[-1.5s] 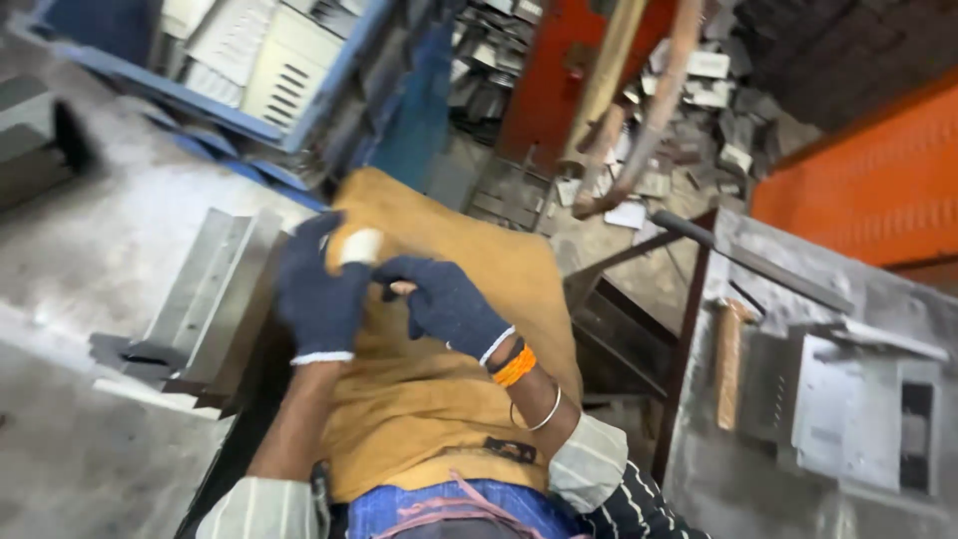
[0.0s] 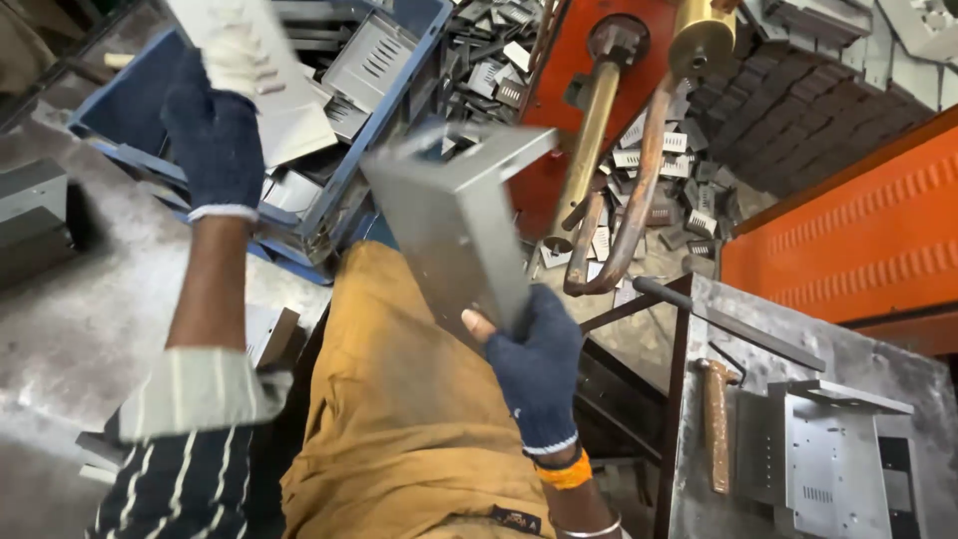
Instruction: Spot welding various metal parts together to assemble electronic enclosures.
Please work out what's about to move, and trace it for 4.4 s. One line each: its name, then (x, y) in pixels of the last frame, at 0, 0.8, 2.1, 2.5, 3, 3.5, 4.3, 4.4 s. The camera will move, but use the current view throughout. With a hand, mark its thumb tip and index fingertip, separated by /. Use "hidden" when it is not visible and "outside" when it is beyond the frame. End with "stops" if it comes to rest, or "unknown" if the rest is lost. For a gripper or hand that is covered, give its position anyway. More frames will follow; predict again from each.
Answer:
perforated metal enclosure chassis: (452, 232) (640, 281) (627, 220) (633, 213) (640, 199) (640, 219) (636, 240) (638, 241)
louvered metal side panel: (239, 45) (465, 275) (519, 230) (522, 214) (533, 203) (532, 244) (571, 318) (579, 324)
left hand: (233, 70)/(229, 58) (431, 255)/(473, 292) (550, 272)/(509, 211) (552, 243)/(530, 200) (572, 260)/(524, 186) (546, 272)/(524, 225) (530, 253)/(544, 214) (533, 264)/(551, 223)
right hand: (468, 319)/(507, 307) (645, 331)/(613, 304) (613, 284)/(615, 264) (625, 259)/(634, 233) (622, 252)/(619, 239) (639, 273)/(643, 245) (671, 297)/(659, 264) (680, 300)/(663, 275)

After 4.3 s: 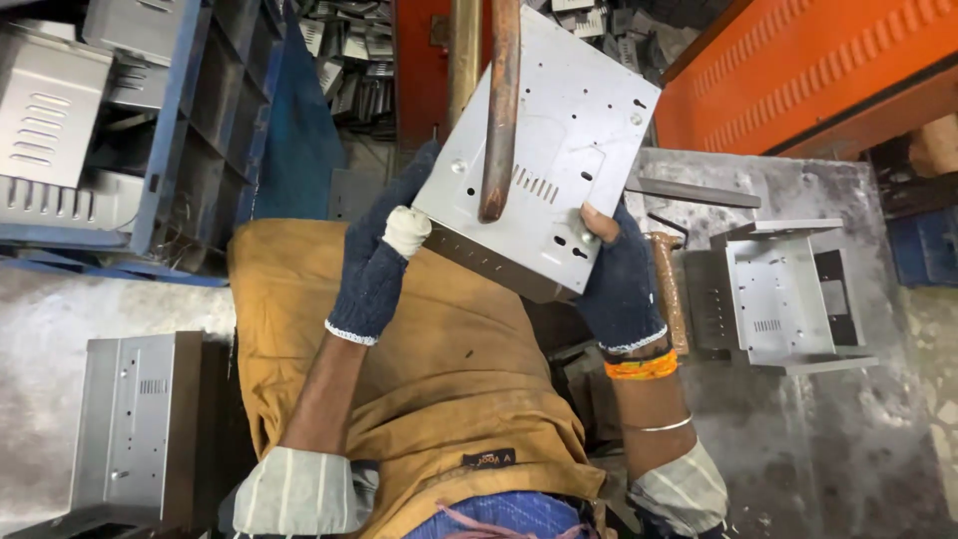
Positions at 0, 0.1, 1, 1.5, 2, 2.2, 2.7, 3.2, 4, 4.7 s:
perforated metal enclosure chassis: (539, 157) (541, 158) (572, 139) (568, 116) (539, 107) (537, 112) (480, 118) (484, 108) (568, 110) (551, 208)
louvered metal side panel: (494, 266) (504, 270) (537, 265) (558, 242) hidden hidden hidden hidden hidden (463, 202)
left hand: (421, 213)/(425, 160) (425, 227)/(435, 169) (451, 223)/(463, 212) (457, 253)/(476, 201) (447, 275)/(447, 190) (435, 264)/(431, 193) (411, 244)/(400, 197) (416, 244)/(401, 201) (513, 267)/(454, 196) (479, 225)/(447, 147)
right hand: (590, 211)/(571, 175) (601, 210)/(580, 186) (602, 195)/(610, 146) (621, 158)/(607, 104) (595, 150)/(590, 114) (592, 153)/(577, 118) (544, 156)/(550, 104) (549, 141)/(539, 103) (628, 151)/(611, 113) (528, 178)/(539, 195)

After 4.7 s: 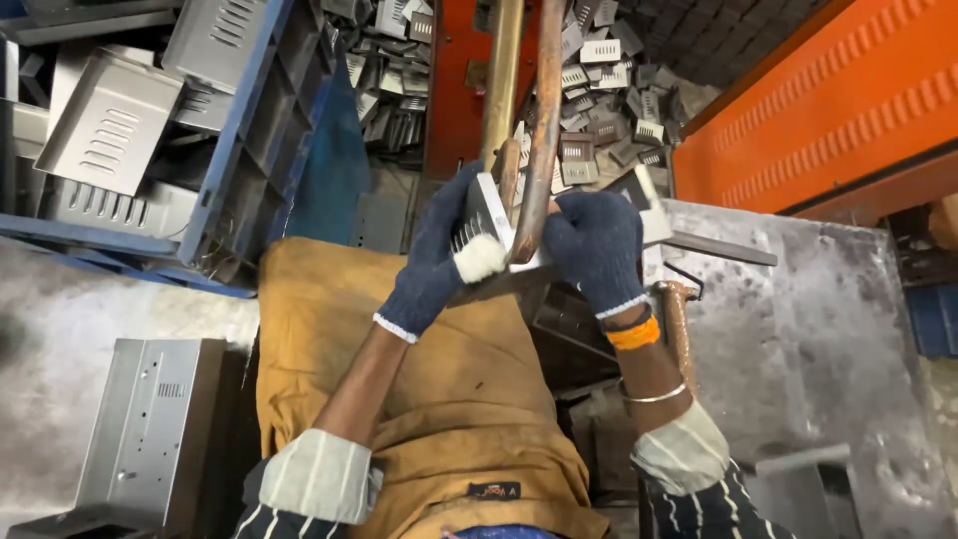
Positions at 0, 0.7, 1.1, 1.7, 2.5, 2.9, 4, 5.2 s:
perforated metal enclosure chassis: (566, 237) (611, 206) (605, 217) (621, 269) (448, 236) (481, 166) (471, 175) (831, 349)
louvered metal side panel: (482, 225) (500, 207) (492, 218) (498, 261) (553, 266) (582, 207) (563, 219) (746, 330)
left hand: (496, 248)/(471, 172) (494, 268)/(473, 168) (496, 275)/(476, 195) (466, 217)/(474, 166) (466, 209)/(441, 201) (486, 193)/(459, 180) (499, 194)/(465, 179) (669, 362)/(664, 330)
right hand: (546, 207)/(555, 223) (538, 222)/(565, 240) (533, 241)/(557, 248) (542, 238)/(563, 248) (514, 283)/(534, 205) (513, 262)/(551, 180) (542, 231)/(549, 184) (732, 333)/(759, 321)

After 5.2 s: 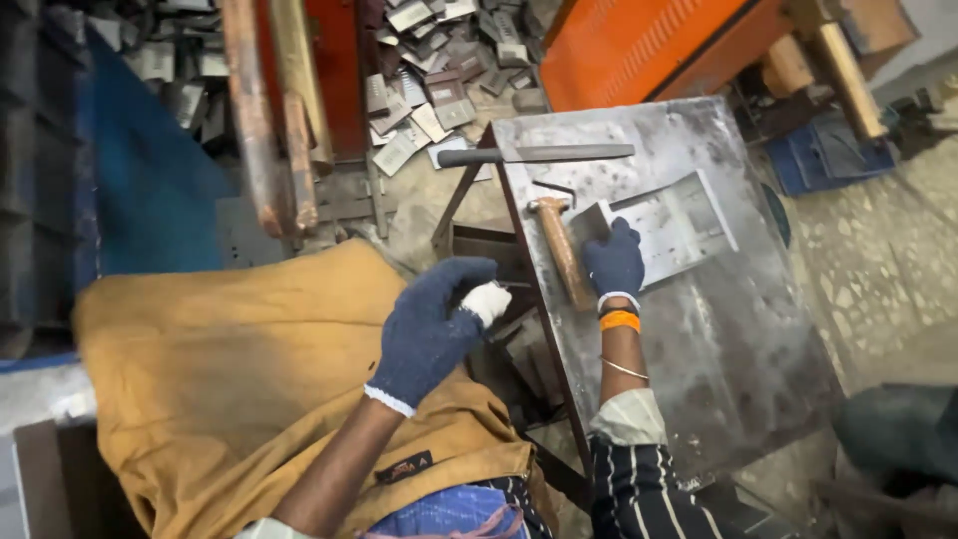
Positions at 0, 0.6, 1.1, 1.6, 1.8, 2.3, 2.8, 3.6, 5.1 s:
perforated metal enclosure chassis: (659, 232) (575, 263) stops
louvered metal side panel: (591, 237) (544, 277) stops
perforated metal enclosure chassis: (37, 482) (37, 482) outside outside (56, 343) (86, 333) outside (308, 212) (292, 133)
louvered metal side panel: outside outside outside outside outside outside outside (228, 328) (251, 175)
left hand: (498, 300)/(488, 268) (121, 399)/(83, 389) outside outside outside outside outside (172, 305)/(266, 280) (290, 195)/(255, 143)
right hand: (593, 242)/(613, 222) (232, 424)/(211, 394) outside (144, 395)/(181, 338) (247, 356)/(284, 311) (252, 364)/(290, 325) (254, 362)/(284, 310) (380, 255)/(396, 220) (333, 200)/(334, 172)

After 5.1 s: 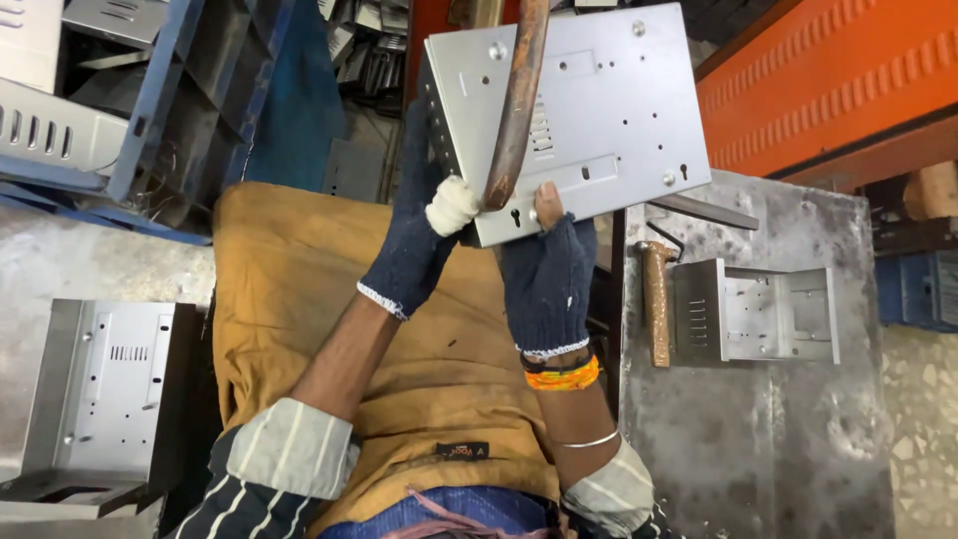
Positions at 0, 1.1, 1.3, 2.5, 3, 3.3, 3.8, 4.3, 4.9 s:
perforated metal enclosure chassis: (566, 123) (574, 128) (587, 137) (532, 97) (570, 142) (591, 158) (596, 159) (615, 157) (608, 158)
louvered metal side panel: (443, 135) (445, 141) (456, 181) (434, 193) (504, 254) (535, 271) (525, 275) (548, 286) (542, 280)
left hand: (468, 164)/(452, 106) (455, 147)/(463, 112) (468, 180)/(453, 136) (371, 87)/(396, 51) (435, 193)/(463, 137) (468, 216)/(489, 175) (459, 205)/(486, 175) (477, 226)/(504, 185) (457, 226)/(484, 194)
right hand: (547, 191)/(547, 164) (532, 225)/(539, 191) (561, 216)/(569, 178) (547, 180)/(555, 135) (613, 203)/(597, 173) (648, 208)/(624, 179) (638, 224)/(634, 184) (643, 220)/(645, 176) (636, 214)/(638, 170)

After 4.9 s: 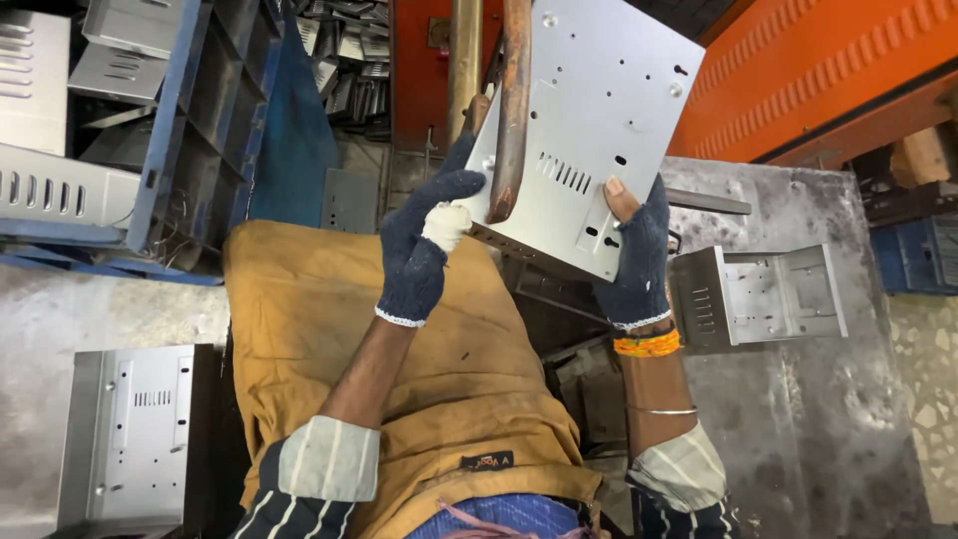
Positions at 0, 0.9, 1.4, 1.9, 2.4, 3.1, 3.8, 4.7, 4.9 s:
perforated metal enclosure chassis: (581, 138) (572, 134) (564, 127) (551, 102) (546, 94) (478, 95) (515, 117) (577, 191) (577, 190)
louvered metal side panel: (536, 258) (527, 256) (526, 257) (550, 231) hidden hidden (476, 238) (461, 200) (461, 199)
left hand: (451, 218)/(472, 186) (446, 220)/(467, 185) (442, 225)/(458, 200) (467, 248)/(475, 192) (467, 238)/(444, 174) (390, 219)/(379, 179) (431, 219)/(389, 173) (476, 238)/(444, 131) (485, 251)/(449, 133)
right hand: (614, 186)/(611, 147) (608, 178)/(605, 136) (605, 182)/(604, 145) (610, 135)/(596, 103) (603, 144)/(585, 107) (533, 141)/(537, 102) (579, 167)/(559, 152) (527, 163)/(561, 204) (527, 166)/(561, 208)

